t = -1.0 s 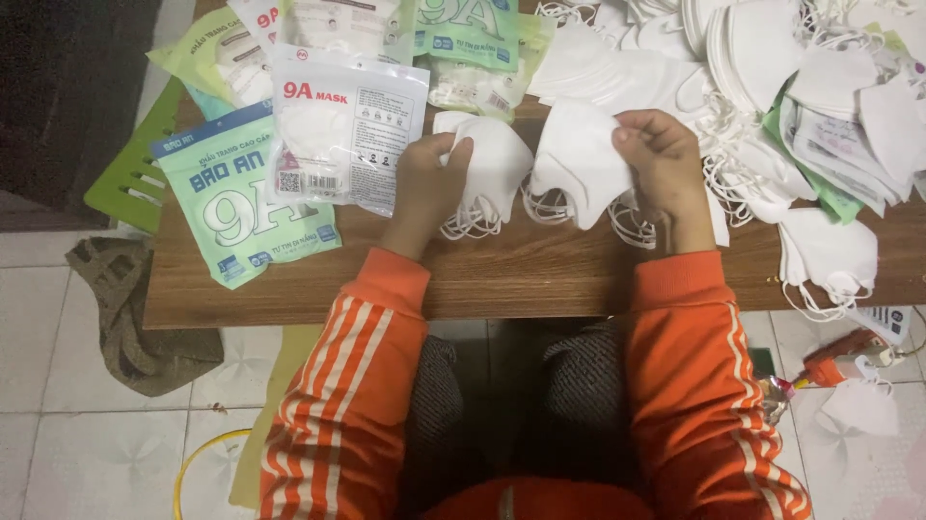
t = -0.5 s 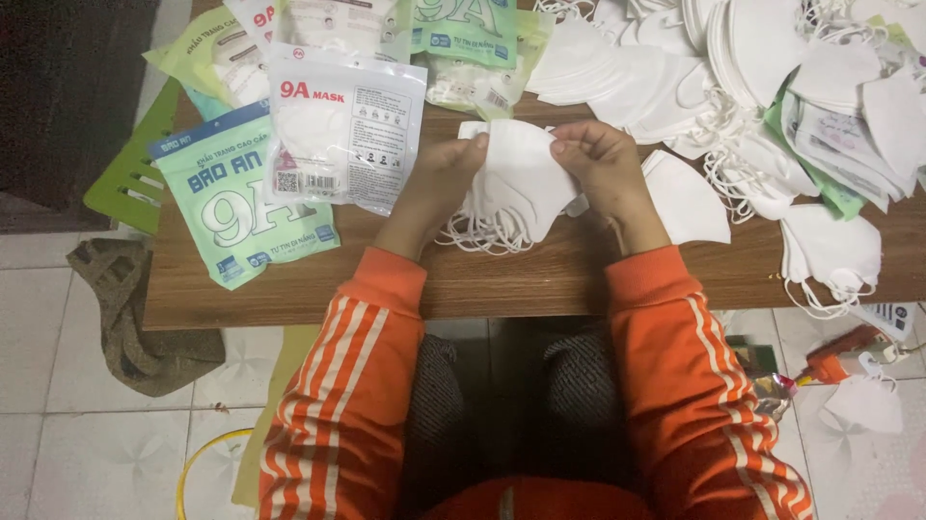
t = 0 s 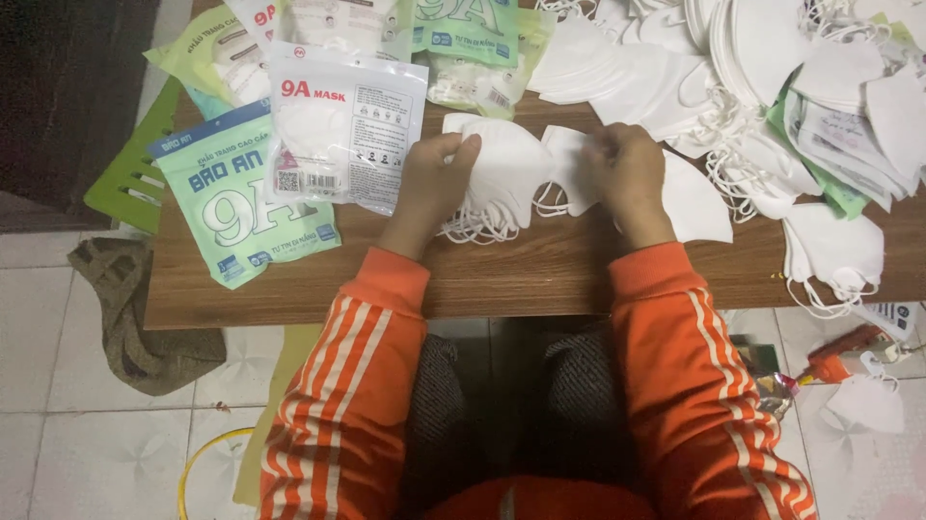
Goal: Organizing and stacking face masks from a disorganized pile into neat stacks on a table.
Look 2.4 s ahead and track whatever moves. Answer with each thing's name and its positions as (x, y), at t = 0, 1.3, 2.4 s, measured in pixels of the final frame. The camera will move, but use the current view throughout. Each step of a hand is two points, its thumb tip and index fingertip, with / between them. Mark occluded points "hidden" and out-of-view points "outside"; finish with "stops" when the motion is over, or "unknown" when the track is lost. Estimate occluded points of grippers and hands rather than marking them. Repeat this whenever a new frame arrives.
white folded face mask: (576, 165) (528, 171) (503, 162)
left hand: (472, 141)/(476, 149) (488, 136)/(498, 148) (470, 133)/(448, 169)
right hand: (590, 148)/(598, 137) (544, 153)/(552, 146) (606, 150)/(610, 149)

